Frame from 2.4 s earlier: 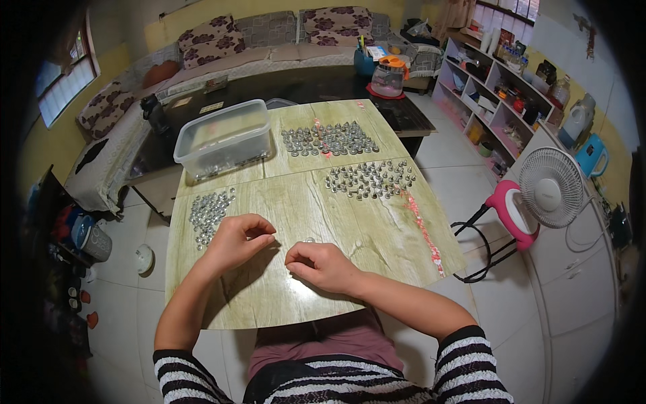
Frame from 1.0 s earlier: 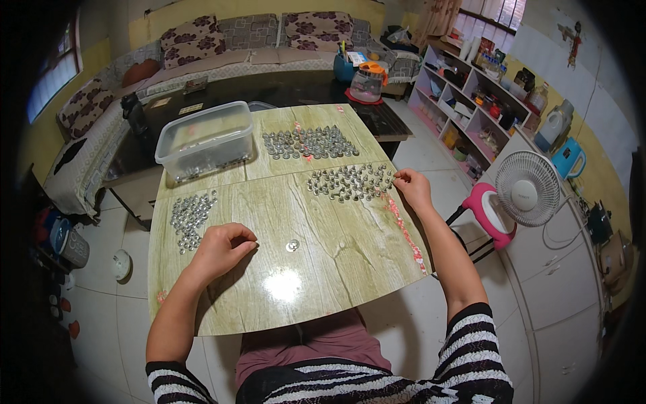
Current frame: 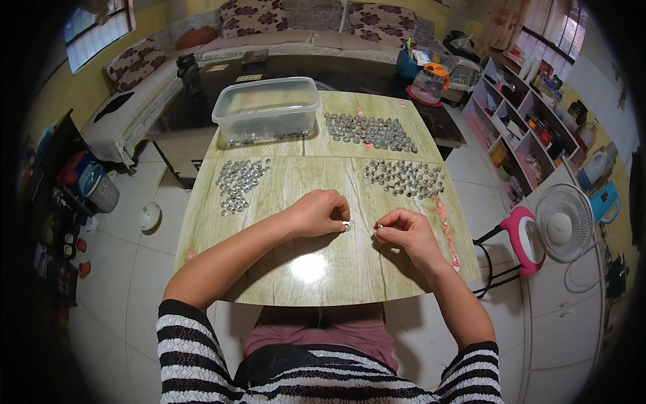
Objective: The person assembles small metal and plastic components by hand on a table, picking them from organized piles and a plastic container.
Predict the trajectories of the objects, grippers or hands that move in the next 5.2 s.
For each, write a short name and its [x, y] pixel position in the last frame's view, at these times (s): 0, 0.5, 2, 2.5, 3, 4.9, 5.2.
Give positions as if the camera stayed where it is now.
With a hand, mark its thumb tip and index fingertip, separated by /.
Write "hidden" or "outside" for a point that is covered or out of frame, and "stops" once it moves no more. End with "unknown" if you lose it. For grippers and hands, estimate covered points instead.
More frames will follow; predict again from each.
small dark metal stud: [378, 227] [351, 218] [350, 216] [341, 220] stops
small silver metal cap: hidden hidden [249, 203] [316, 211] [337, 226] [337, 220] [337, 220]
left hand: [344, 227]/[342, 218] [346, 218]/[346, 213] [247, 206]/[246, 201] [312, 213]/[314, 206] [333, 224]/[334, 219] [333, 221]/[333, 213] [333, 223]/[332, 213]
right hand: [380, 231]/[381, 226] [354, 219]/[356, 219] [355, 218]/[353, 214] [347, 222]/[345, 217] stops

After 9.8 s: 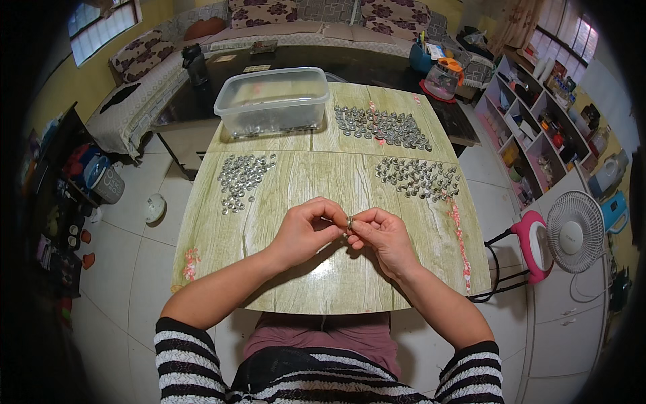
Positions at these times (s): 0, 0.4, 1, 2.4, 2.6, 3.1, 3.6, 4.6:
small dark metal stud: [349, 222] [350, 220] [349, 223] [347, 220] [347, 221] [349, 223] [348, 222] [379, 141]
small silver metal cap: [348, 222] [348, 220] hidden [346, 220] [346, 221] [348, 223] [347, 222] [379, 141]
left hand: [343, 230]/[343, 219] [346, 227]/[344, 216] [343, 228]/[342, 220] [344, 226]/[342, 211] [343, 227]/[342, 213] [343, 228]/[344, 219] [339, 228]/[340, 216] [375, 143]/[377, 138]

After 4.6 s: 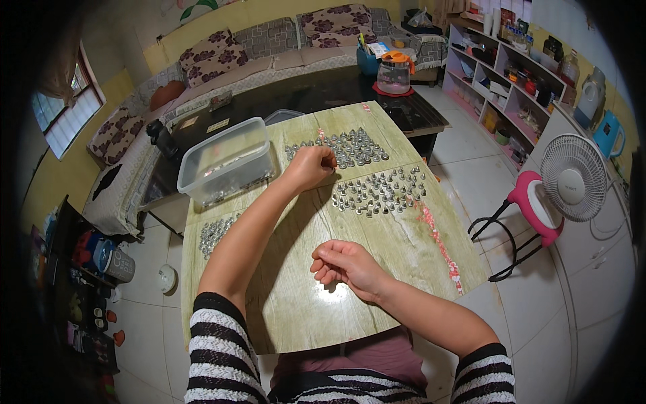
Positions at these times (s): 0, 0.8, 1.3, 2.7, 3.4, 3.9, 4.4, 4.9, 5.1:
small dark metal stud: hidden hidden hidden [435, 186] [327, 262] [292, 259] [295, 255] stops
left hand: [330, 171]/[332, 164] [330, 165]/[333, 161] [290, 224]/[288, 217] [293, 269]/[294, 262] [312, 267]/[309, 262] [288, 264]/[290, 254] [285, 263]/[287, 252] [232, 261]/[233, 252] [233, 259]/[233, 251]
right hand: [324, 248]/[317, 258] [318, 256]/[314, 264] [309, 304]/[310, 296] [437, 185]/[439, 186] [328, 263]/[334, 261] [294, 264]/[298, 259] [302, 251]/[302, 250] stops

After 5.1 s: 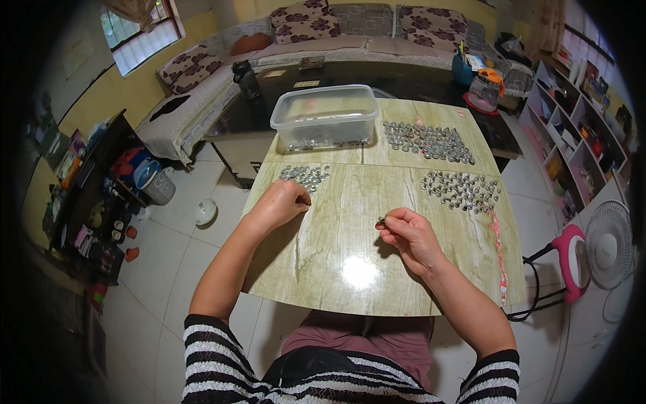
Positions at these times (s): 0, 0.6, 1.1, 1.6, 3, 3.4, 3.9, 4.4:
small silver metal cap: [308, 207] [380, 216] stops
left hand: [306, 208]/[308, 201] [376, 218]/[377, 212] [374, 222]/[375, 215] [375, 224]/[377, 213] stops

